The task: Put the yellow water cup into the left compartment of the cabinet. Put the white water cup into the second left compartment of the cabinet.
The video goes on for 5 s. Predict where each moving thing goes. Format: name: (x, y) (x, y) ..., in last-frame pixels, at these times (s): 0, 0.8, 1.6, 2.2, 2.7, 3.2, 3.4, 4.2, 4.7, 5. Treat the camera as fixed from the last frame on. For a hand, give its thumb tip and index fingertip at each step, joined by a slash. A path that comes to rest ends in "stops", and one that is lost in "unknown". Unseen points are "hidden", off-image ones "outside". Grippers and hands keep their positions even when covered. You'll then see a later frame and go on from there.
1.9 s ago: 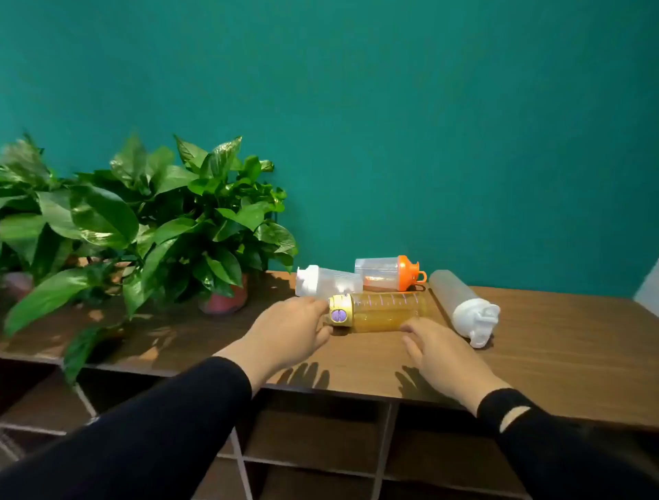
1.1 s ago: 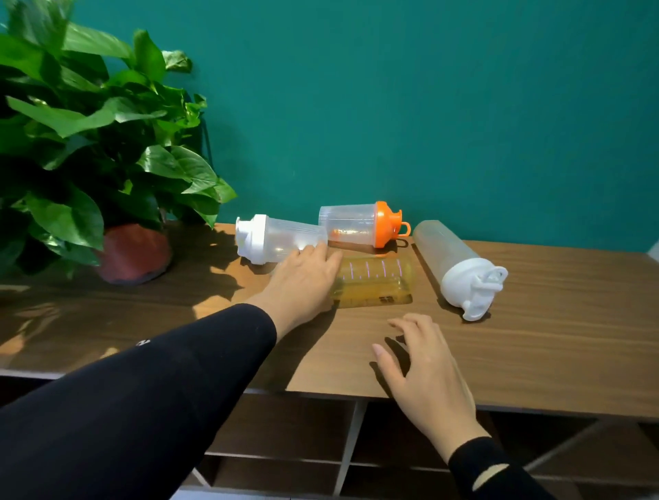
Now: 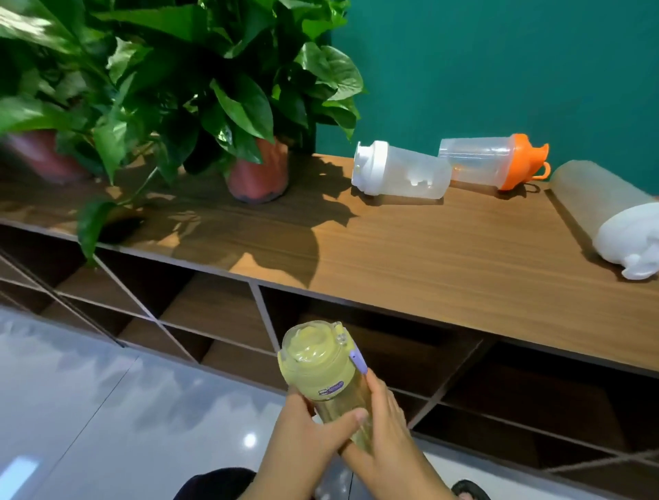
yellow bottle with purple latch: (332, 383) (326, 331) (323, 325) (326, 328) stops
short clear shaker with white lid: (401, 172) (401, 172) (401, 172) (401, 172) (414, 174) (463, 218) (501, 337) (411, 369) (395, 351) (395, 352)
left hand: (368, 422)/(330, 376) (348, 355)/(321, 320) (340, 344)/(320, 317) (403, 260)/(397, 228) (418, 190)/(416, 151) (462, 258)/(493, 192) (478, 351)/(541, 326) (418, 404)/(386, 343) (400, 379)/(376, 335) (406, 381)/(376, 339)
right hand: (328, 433)/(358, 354) (325, 365)/(326, 341) (328, 357)/(347, 321) (488, 267)/(468, 258) (473, 268)/(473, 237) (543, 233)/(500, 234) (593, 312)/(466, 302) (392, 404)/(418, 356) (388, 376)/(403, 347) (393, 378)/(411, 347)

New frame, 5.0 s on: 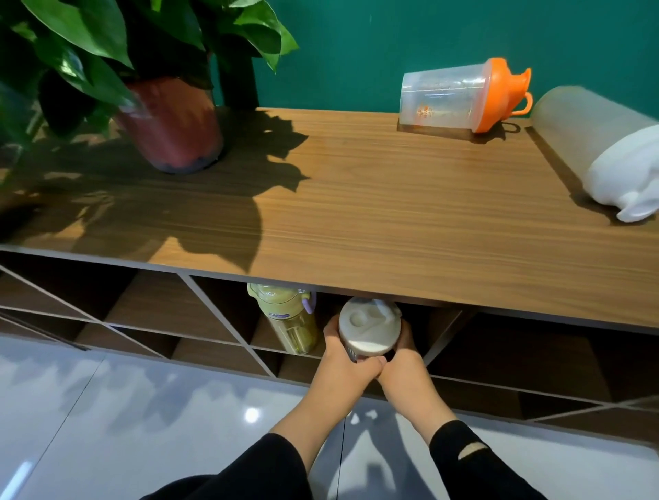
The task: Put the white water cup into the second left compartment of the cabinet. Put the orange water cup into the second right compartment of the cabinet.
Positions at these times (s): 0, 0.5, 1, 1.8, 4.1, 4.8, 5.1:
clear shaker with orange lid: (464, 97) (464, 97) (464, 97) (460, 92) (481, 345) stops
left hand: (382, 362)/(346, 318) (368, 368)/(344, 328) (410, 199)/(393, 173) (414, 186)/(389, 162) (501, 385)/(487, 370) (539, 412)/(541, 393) (557, 254)/(546, 226)
right hand: (369, 357)/(388, 321) (372, 387)/(392, 354) (498, 213)/(507, 201) (452, 100)/(525, 58) (473, 373)/(491, 320) (547, 383)/(543, 377) outside

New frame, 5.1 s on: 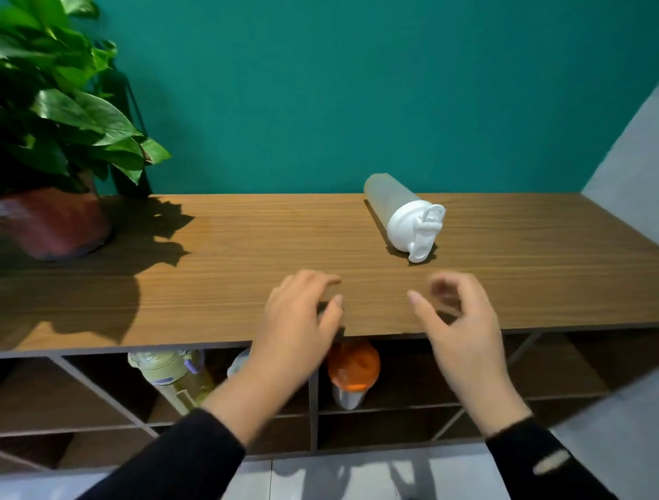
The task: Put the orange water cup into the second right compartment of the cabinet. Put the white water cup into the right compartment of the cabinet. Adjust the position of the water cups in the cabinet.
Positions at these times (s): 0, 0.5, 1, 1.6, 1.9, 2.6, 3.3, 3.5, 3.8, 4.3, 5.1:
tall frosted shaker with white lid: (404, 214) (401, 206) (393, 279) (465, 423) (444, 381) (438, 357) (430, 362) stops
left hand: (341, 293)/(341, 275) (335, 282)/(322, 259) (354, 320)/(324, 221) (477, 473)/(451, 386) (446, 405)/(441, 366) (433, 383)/(413, 340) (434, 396)/(435, 392) (427, 408)/(419, 388) (378, 432)/(346, 404) (361, 406)/(351, 377) (243, 416)/(222, 394)
right hand: (409, 296)/(421, 284) (383, 223)/(449, 193) (406, 333)/(459, 192) (438, 453)/(482, 399) (422, 399)/(464, 356) (421, 367)/(459, 338) (434, 394)/(445, 372) (428, 406)/(430, 396) (383, 403)/(385, 374) (378, 401)/(378, 370) (253, 435)/(274, 393)

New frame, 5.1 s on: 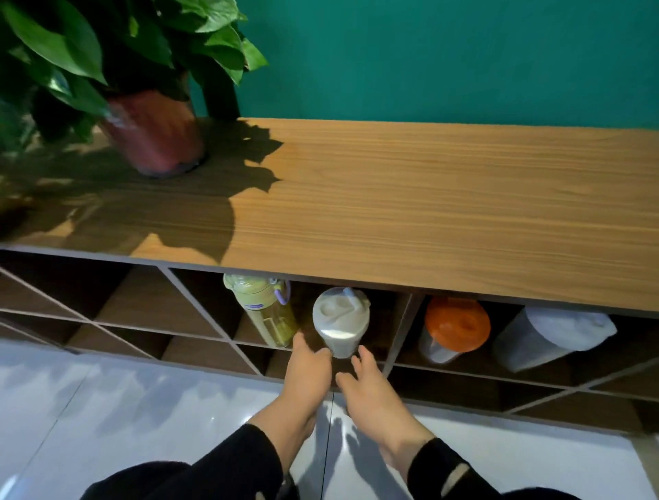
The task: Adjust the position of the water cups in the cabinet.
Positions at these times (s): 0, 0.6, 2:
left hand: (326, 354)/(305, 328) (340, 351)/(333, 327) (251, 331)/(258, 302)
right hand: (336, 373)/(355, 336) (344, 344)/(362, 320) (277, 333)/(293, 294)

